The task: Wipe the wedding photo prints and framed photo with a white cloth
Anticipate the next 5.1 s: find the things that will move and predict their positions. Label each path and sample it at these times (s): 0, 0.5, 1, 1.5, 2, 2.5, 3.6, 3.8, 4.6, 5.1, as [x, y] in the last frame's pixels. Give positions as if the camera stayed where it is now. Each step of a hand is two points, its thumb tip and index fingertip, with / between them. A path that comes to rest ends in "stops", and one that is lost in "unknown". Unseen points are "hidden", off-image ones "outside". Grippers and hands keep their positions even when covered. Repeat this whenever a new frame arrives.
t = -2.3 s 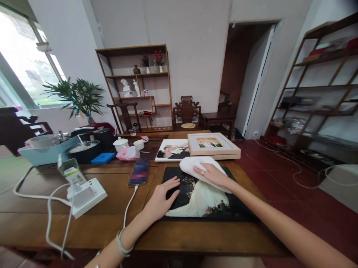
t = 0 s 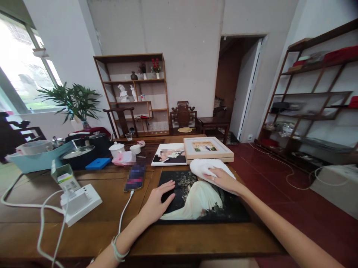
white fluffy cloth: [211, 171] [206, 203] [207, 176] [204, 193] [199, 182] [209, 196] [209, 196] [215, 186] [182, 174] [216, 173]
right hand: [205, 176]/[203, 176] [208, 230]/[200, 228] [200, 188]/[195, 186] [201, 214]/[193, 211] [191, 196]/[187, 194] [207, 216]/[201, 214] [209, 222]/[204, 223] [208, 198]/[207, 199] [173, 175]/[173, 178] [207, 174]/[204, 174]

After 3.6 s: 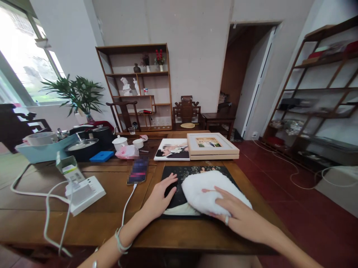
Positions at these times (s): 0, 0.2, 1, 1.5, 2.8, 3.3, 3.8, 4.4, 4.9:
white fluffy cloth: [214, 193] [220, 182] [186, 169] [221, 170] [220, 184] [223, 179] [218, 189] [219, 181] [209, 173]
right hand: [214, 219]/[208, 219] [213, 195]/[211, 196] [177, 170]/[176, 173] [212, 171]/[209, 170] [218, 199]/[214, 198] [216, 192]/[212, 191] [214, 205]/[212, 205] [210, 195]/[207, 194] [203, 182]/[201, 183]

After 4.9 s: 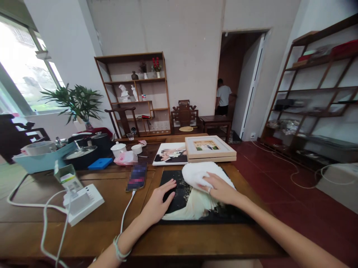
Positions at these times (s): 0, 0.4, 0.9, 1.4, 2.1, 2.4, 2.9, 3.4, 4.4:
white fluffy cloth: [206, 176] [209, 183] [208, 180] [207, 196] [200, 174] [194, 199] [215, 174] [189, 172] [193, 194]
left hand: [174, 193]/[179, 185] [173, 193]/[179, 185] [173, 193]/[178, 186] [174, 194]/[179, 186] [171, 188]/[174, 176] [167, 185]/[170, 175] [174, 193]/[179, 188] [173, 193]/[179, 188] [164, 186]/[166, 174]
right hand: [200, 186]/[199, 187] [200, 196]/[197, 196] [200, 190]/[198, 191] [200, 216]/[196, 215] [188, 182]/[186, 182] [190, 227]/[186, 225] [204, 173]/[203, 173] [180, 175]/[179, 174] [185, 218]/[178, 217]

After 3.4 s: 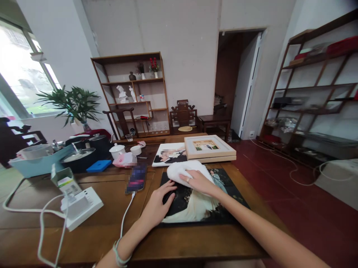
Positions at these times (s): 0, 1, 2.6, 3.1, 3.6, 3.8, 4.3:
white fluffy cloth: [189, 173] [194, 196] hidden [266, 217] [253, 185] [240, 190] [234, 197]
large dark wedding photo print with white back and stand: [200, 198] [200, 198] hidden [216, 188] [203, 195] [201, 195] [198, 196]
left hand: [174, 194]/[179, 190] [164, 188]/[166, 175] [170, 199]/[165, 185] [173, 188]/[172, 184] [167, 187]/[168, 186] [167, 188]/[169, 187] [171, 196]/[164, 188]
right hand: [180, 176]/[179, 176] [186, 221]/[179, 219] unknown

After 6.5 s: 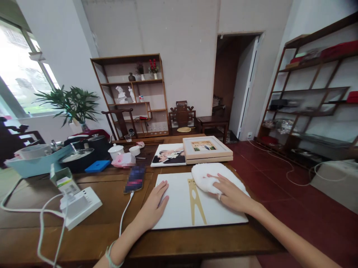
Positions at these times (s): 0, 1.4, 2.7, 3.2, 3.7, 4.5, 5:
white fluffy cloth: [218, 181] [216, 184] [201, 201] [192, 177] [199, 209] [202, 213] [196, 181]
right hand: [218, 195]/[211, 194] [211, 188]/[208, 188] [192, 228]/[183, 219] [183, 193]/[179, 189] [204, 243]/[189, 239] [202, 246]/[189, 247] [190, 202]/[182, 195]

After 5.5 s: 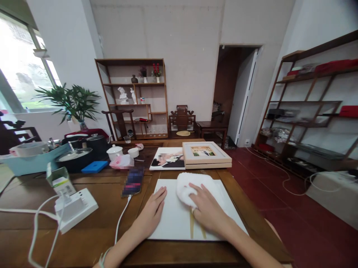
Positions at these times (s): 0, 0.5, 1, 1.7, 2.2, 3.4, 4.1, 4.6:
white fluffy cloth: [197, 190] [191, 219] [198, 190] [199, 192] [186, 221] [227, 205] [215, 186] [224, 204]
left hand: [163, 203]/[169, 192] [162, 203]/[170, 192] [163, 203]/[169, 192] [164, 203]/[170, 193] [162, 198]/[166, 186] [170, 209]/[173, 199] stops
right hand: [197, 216]/[185, 207] [177, 251]/[171, 241] [192, 209]/[183, 202] [197, 210]/[189, 204] [190, 258]/[179, 256] [224, 221]/[214, 218] [213, 200]/[207, 198] [227, 224]/[215, 221]

